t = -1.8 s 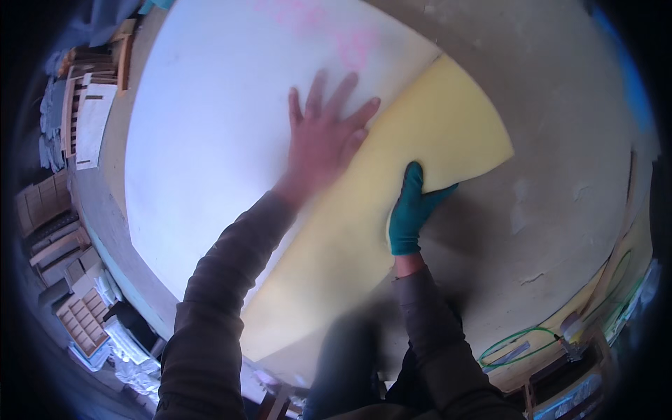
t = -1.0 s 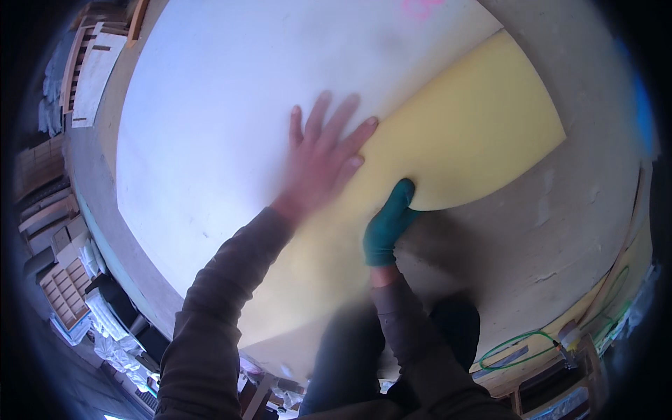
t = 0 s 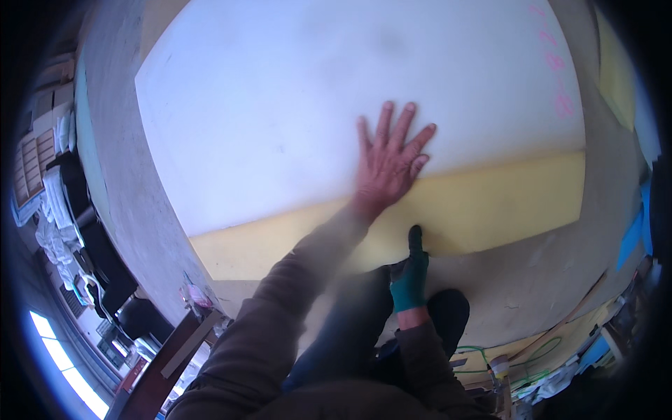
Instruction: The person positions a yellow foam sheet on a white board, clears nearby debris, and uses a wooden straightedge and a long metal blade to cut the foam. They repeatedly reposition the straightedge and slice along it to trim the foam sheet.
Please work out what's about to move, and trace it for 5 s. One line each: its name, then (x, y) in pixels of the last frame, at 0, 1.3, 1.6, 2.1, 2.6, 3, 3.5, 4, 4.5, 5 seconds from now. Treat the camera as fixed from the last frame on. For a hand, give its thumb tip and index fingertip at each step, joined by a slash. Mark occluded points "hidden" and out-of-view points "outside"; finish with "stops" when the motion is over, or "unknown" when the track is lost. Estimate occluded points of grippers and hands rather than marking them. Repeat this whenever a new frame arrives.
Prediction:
white foam sheet with yellow edge strip: (346, 94) (295, 128) (264, 131) (248, 151) (213, 171) (200, 178) (208, 173) (206, 174) (204, 172) (233, 144)
left hand: (425, 158)/(431, 128) (296, 247)/(308, 239) (313, 247)/(324, 247) (318, 237)/(326, 244) (258, 261)/(267, 259) (243, 240)/(254, 237) (244, 272)/(254, 269) (221, 228)/(227, 228) (228, 267)/(234, 265) (202, 250)/(209, 244)
right hand: (414, 233)/(406, 223) (288, 162)/(277, 138) (271, 163)/(259, 130) (293, 156)/(278, 123) (216, 185)/(194, 169) (214, 201)/(196, 183) (207, 202)/(190, 185) (211, 205)/(194, 189) (224, 200)/(218, 179) (389, 287)/(392, 280)

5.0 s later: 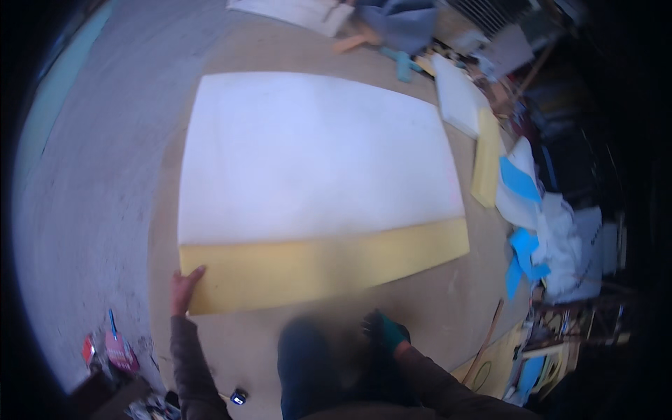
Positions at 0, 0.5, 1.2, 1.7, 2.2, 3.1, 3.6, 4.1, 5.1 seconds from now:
white foam sheet with yellow edge strip: (320, 178) (343, 190) (360, 159) (406, 87) (387, 152) (344, 153) (339, 136) (381, 164) (391, 132)
left hand: (203, 270)/(202, 270) (222, 353)/(208, 315) (168, 314)/(161, 259) (491, 155)/(536, 106) unknown
right hand: (369, 320)/(365, 319) (316, 284)/(306, 281) (376, 230)/(357, 216) (458, 140)/(423, 112) (520, 258)/(503, 216) (374, 294)/(355, 284) (387, 281)/(373, 269) (348, 303)/(329, 300) (375, 299)/(353, 291)

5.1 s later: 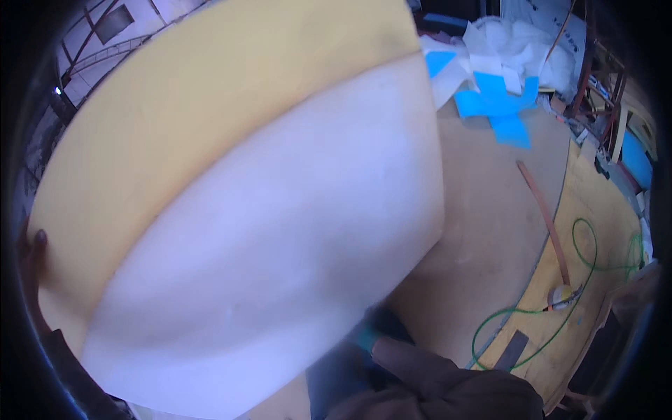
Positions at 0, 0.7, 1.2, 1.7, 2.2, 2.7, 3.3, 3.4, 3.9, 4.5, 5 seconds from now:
white foam sheet with yellow edge strip: (262, 199) (303, 250) (293, 260) (293, 260) (293, 260) (305, 272) (287, 266) (279, 264) (269, 230) (255, 243) (240, 264)
left hand: (44, 242)/(38, 222) (235, 338)/(234, 337) outside (338, 411)/(340, 411) (294, 365)/(300, 366) (271, 359)/(287, 358) (233, 358)/(239, 347) (219, 350)/(226, 340) (162, 290)/(172, 287) (230, 316)/(241, 308) (217, 298)/(223, 286)
right hand: (351, 303)/(341, 308) (369, 300)/(361, 304) (427, 316)/(423, 316) (422, 316)/(421, 312) (418, 300)/(421, 299) (399, 304)/(400, 301) (351, 308)/(352, 284) (329, 305)/(323, 277) (304, 269)/(286, 232) (239, 251)/(221, 242) (188, 298)/(167, 287)

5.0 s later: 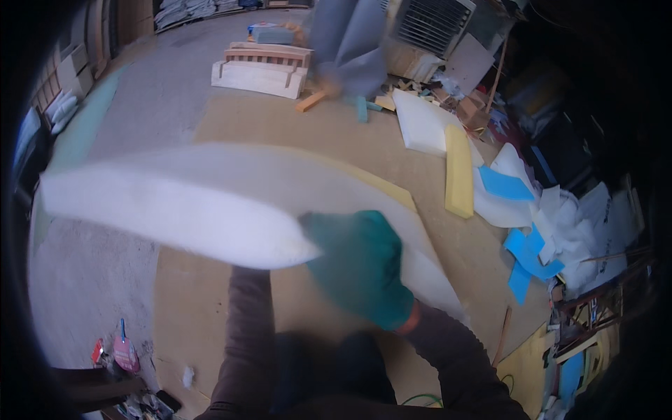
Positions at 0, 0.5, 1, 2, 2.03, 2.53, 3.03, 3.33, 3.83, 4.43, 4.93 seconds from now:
white foam sheet with yellow edge strip: (273, 199) (399, 101) (369, 189) (323, 241) (323, 241) (331, 243) (333, 249) (327, 243) (349, 249) stops
left hand: (244, 222)/(253, 212) outside (394, 215)/(410, 189) (231, 344)/(232, 346) (229, 337)/(230, 339) (222, 303)/(229, 307) (222, 298)/(225, 299) (225, 313)/(225, 316) (216, 368)/(214, 370) (230, 342)/(227, 343) (299, 305)/(292, 303)
right hand: (317, 254)/(311, 224) (529, 222)/(537, 198) (378, 297)/(383, 283) (392, 353)/(384, 357) (391, 354)/(383, 357) (381, 333)/(376, 336) (371, 318)/(366, 321) (372, 323)/(368, 324) (379, 391)/(375, 389) (411, 399)/(410, 401) (394, 400)/(394, 399)

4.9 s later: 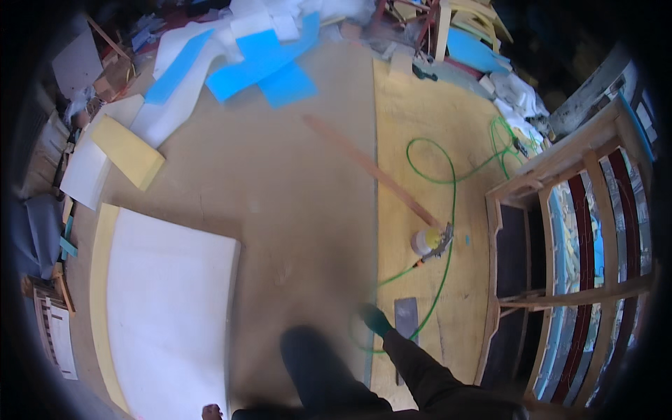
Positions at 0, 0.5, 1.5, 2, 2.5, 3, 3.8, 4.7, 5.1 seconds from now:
left hand: (215, 401)/(216, 402) (222, 379)/(219, 379) (207, 311)/(180, 288) (226, 149)/(216, 126) (244, 143)/(226, 125) (240, 151)/(227, 126) outside outside outside
right hand: (361, 315)/(360, 313) (350, 292)/(349, 287) (304, 176)/(320, 166) (301, 188)/(318, 177) (304, 206)/(318, 191) (352, 83)/(364, 80) (348, 91)/(363, 89) stops

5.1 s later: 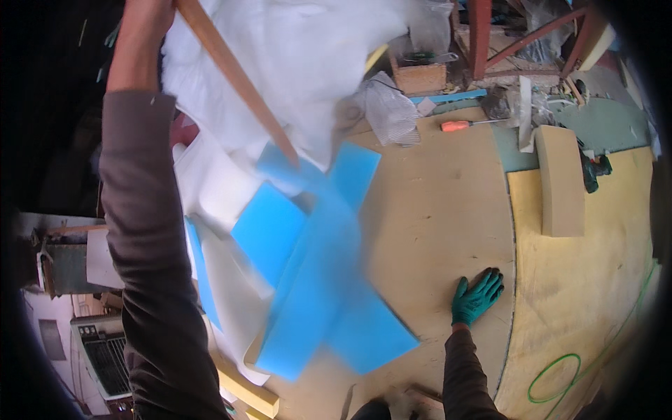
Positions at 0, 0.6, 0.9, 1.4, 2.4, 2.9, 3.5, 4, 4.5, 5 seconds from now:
long wooden straightedge: (189, 10) (103, 393) outside (320, 402) outside outside outside outside outside outside
left hand: outside (144, 390)/(147, 389) outside outside outside outside outside outside outside outside
right hand: (466, 278)/(492, 267) (469, 273)/(494, 265) (469, 264)/(493, 259) (498, 294)/(507, 277) (373, 401)/(376, 387) (365, 407)/(367, 394) outside/(368, 419) outside outside outside

